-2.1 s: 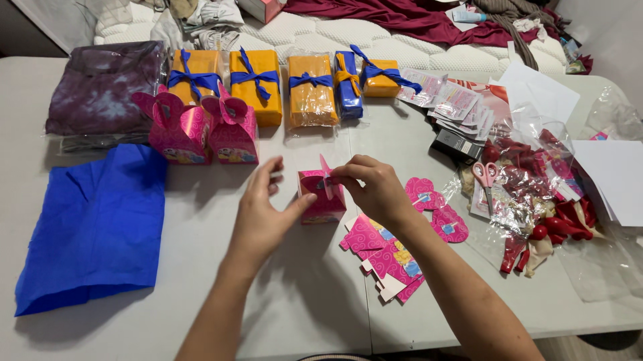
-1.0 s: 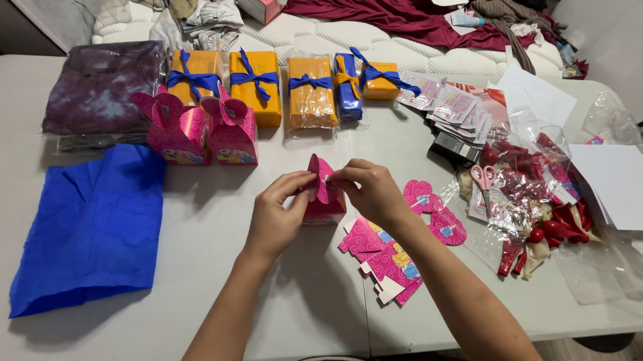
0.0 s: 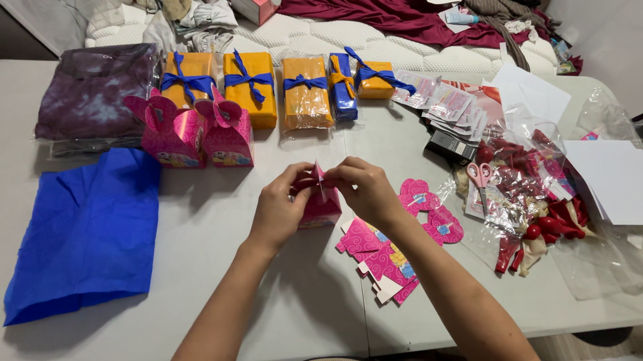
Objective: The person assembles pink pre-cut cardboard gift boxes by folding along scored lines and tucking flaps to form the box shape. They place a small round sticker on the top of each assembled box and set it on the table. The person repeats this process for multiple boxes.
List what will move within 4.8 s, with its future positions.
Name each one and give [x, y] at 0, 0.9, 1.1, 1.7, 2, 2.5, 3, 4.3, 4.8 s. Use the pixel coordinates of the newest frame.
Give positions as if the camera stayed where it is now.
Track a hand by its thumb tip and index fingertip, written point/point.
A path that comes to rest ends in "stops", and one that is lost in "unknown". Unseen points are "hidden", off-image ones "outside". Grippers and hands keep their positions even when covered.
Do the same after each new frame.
pink princess gift box: [318, 200] [307, 205] [305, 203] [310, 206] [313, 208] [306, 210] [317, 227] [328, 196] [321, 189]
left hand: [310, 186]/[311, 167] [295, 193]/[279, 180] [317, 204]/[299, 187] [308, 201]/[302, 192] [314, 206]/[304, 198] [323, 250]/[272, 170] [323, 249]/[301, 194] [291, 211]/[318, 199] [291, 210]/[306, 189]
right hand: [332, 182]/[326, 176] [331, 183]/[333, 168] [323, 189]/[337, 163] [320, 197]/[340, 169] [327, 191]/[346, 166] [338, 189]/[354, 164] [347, 180]/[365, 155] [366, 206]/[344, 185] [376, 206]/[367, 182]

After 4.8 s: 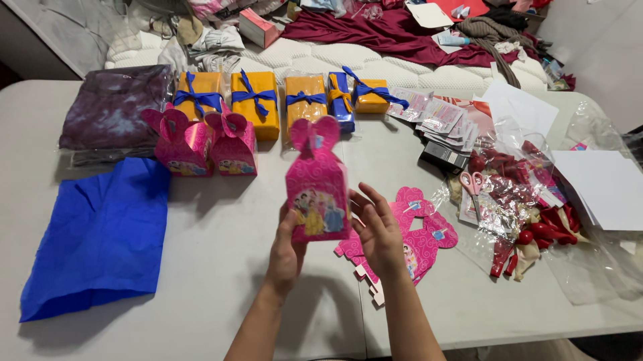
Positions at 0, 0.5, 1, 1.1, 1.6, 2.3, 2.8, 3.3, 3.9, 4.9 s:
pink princess gift box: [318, 193] [330, 190] [321, 197] [319, 196] [298, 188] [299, 186] [302, 190] [305, 193] [297, 174] [303, 170]
left hand: [290, 212]/[304, 193] [293, 214]/[282, 188] [285, 212]/[312, 194] [284, 216]/[301, 192] [264, 203]/[292, 191] [280, 206]/[297, 196] [325, 223]/[266, 194] [324, 223]/[270, 199] [311, 219]/[256, 194] [281, 212]/[250, 193]
right hand: [370, 209]/[362, 187] [359, 215]/[351, 194] [362, 211]/[341, 217] [362, 212]/[341, 208] [359, 213]/[356, 185] [343, 229]/[361, 190] [360, 216]/[373, 182] [353, 176]/[355, 156] [330, 156]/[330, 151] [329, 190]/[330, 126]

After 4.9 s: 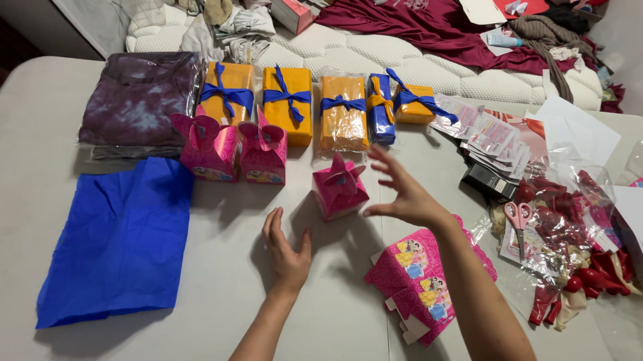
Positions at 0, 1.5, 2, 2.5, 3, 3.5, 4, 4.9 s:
pink princess gift box: [339, 191] [297, 160] [296, 158] [296, 157] stops
left hand: [309, 230]/[279, 209] [307, 226]/[282, 207] [307, 226]/[283, 206] [307, 227]/[284, 207] [306, 227]/[282, 208] [342, 227]/[326, 205] [444, 273]/[421, 220] [408, 234]/[406, 231]
right hand: [366, 216]/[373, 145] [305, 184]/[317, 131] [304, 180]/[315, 127] [304, 183]/[324, 126] [344, 204]/[362, 171] [424, 226]/[440, 205] [474, 258]/[479, 248] [497, 243]/[498, 232]

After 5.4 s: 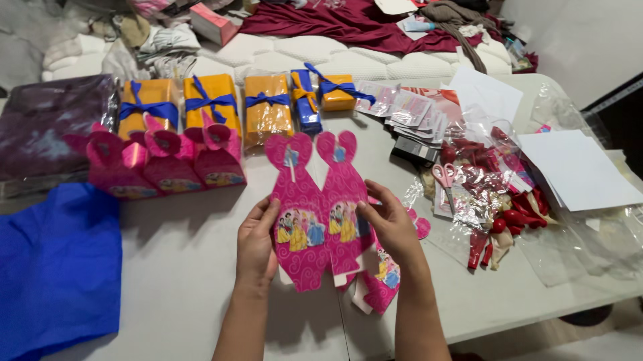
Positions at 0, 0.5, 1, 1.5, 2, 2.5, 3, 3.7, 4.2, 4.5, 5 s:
pink princess pre-cut box blank: [318, 215] [288, 227] [276, 241] [278, 241] [289, 232] [267, 229] [275, 226] [266, 217] [288, 226] [295, 224] [322, 209]
left hand: [273, 203]/[280, 197] [242, 219]/[270, 200] [219, 222]/[255, 192] [223, 219]/[256, 196] [237, 216]/[262, 199] [221, 219]/[231, 199] [238, 220]/[244, 198] [250, 215]/[236, 193] [284, 225]/[243, 190] [270, 221]/[236, 184] [302, 263]/[298, 208]
right hand: [361, 205]/[364, 183] [349, 224]/[346, 199] [354, 263]/[340, 202] [350, 248]/[347, 196] [352, 227]/[346, 204] [306, 249]/[302, 221] [320, 241]/[321, 211] [328, 260]/[324, 209] [338, 230]/[325, 188] [333, 231]/[325, 189] [357, 193]/[337, 197]

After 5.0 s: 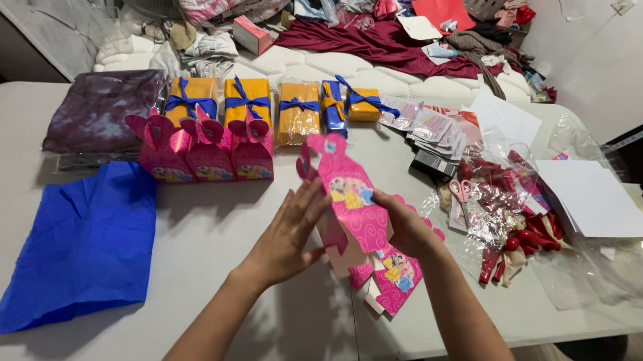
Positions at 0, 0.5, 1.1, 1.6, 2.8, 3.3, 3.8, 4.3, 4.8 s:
pink princess pre-cut box blank: [348, 203] [339, 209] [341, 223] [318, 209] [323, 222] [318, 217] [315, 214] stops
left hand: [325, 251]/[328, 197] [324, 249]/[308, 176] [324, 263]/[305, 188] [318, 244]/[300, 192] [321, 254]/[281, 180] [326, 246]/[281, 180] [327, 252]/[282, 183] [321, 258]/[286, 186] [319, 257]/[281, 198]
right hand: [379, 193]/[359, 196] [388, 208]/[365, 196] [376, 262]/[371, 194] [360, 247]/[365, 187] [367, 238]/[366, 195] [362, 236]/[362, 223] [340, 244]/[336, 221] [336, 248]/[331, 229] [333, 253]/[322, 236]

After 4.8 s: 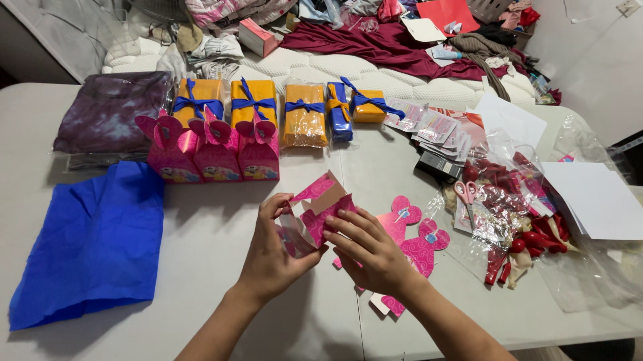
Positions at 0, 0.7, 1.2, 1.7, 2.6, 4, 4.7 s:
pink princess pre-cut box blank: [315, 215] [318, 215] [324, 230] [330, 206] [315, 161] [314, 176] [325, 178]
left hand: [323, 254]/[286, 194] [320, 253]/[291, 188] [308, 256]/[280, 174] [322, 231]/[289, 182] [329, 199]/[305, 149] [318, 216]/[321, 173] [318, 221]/[313, 176]
right hand: [336, 250]/[326, 232] [343, 247]/[331, 231] [359, 254]/[372, 176] [341, 239]/[375, 170] [348, 186]/[369, 135] [360, 190]/[348, 179] [360, 197]/[362, 153]

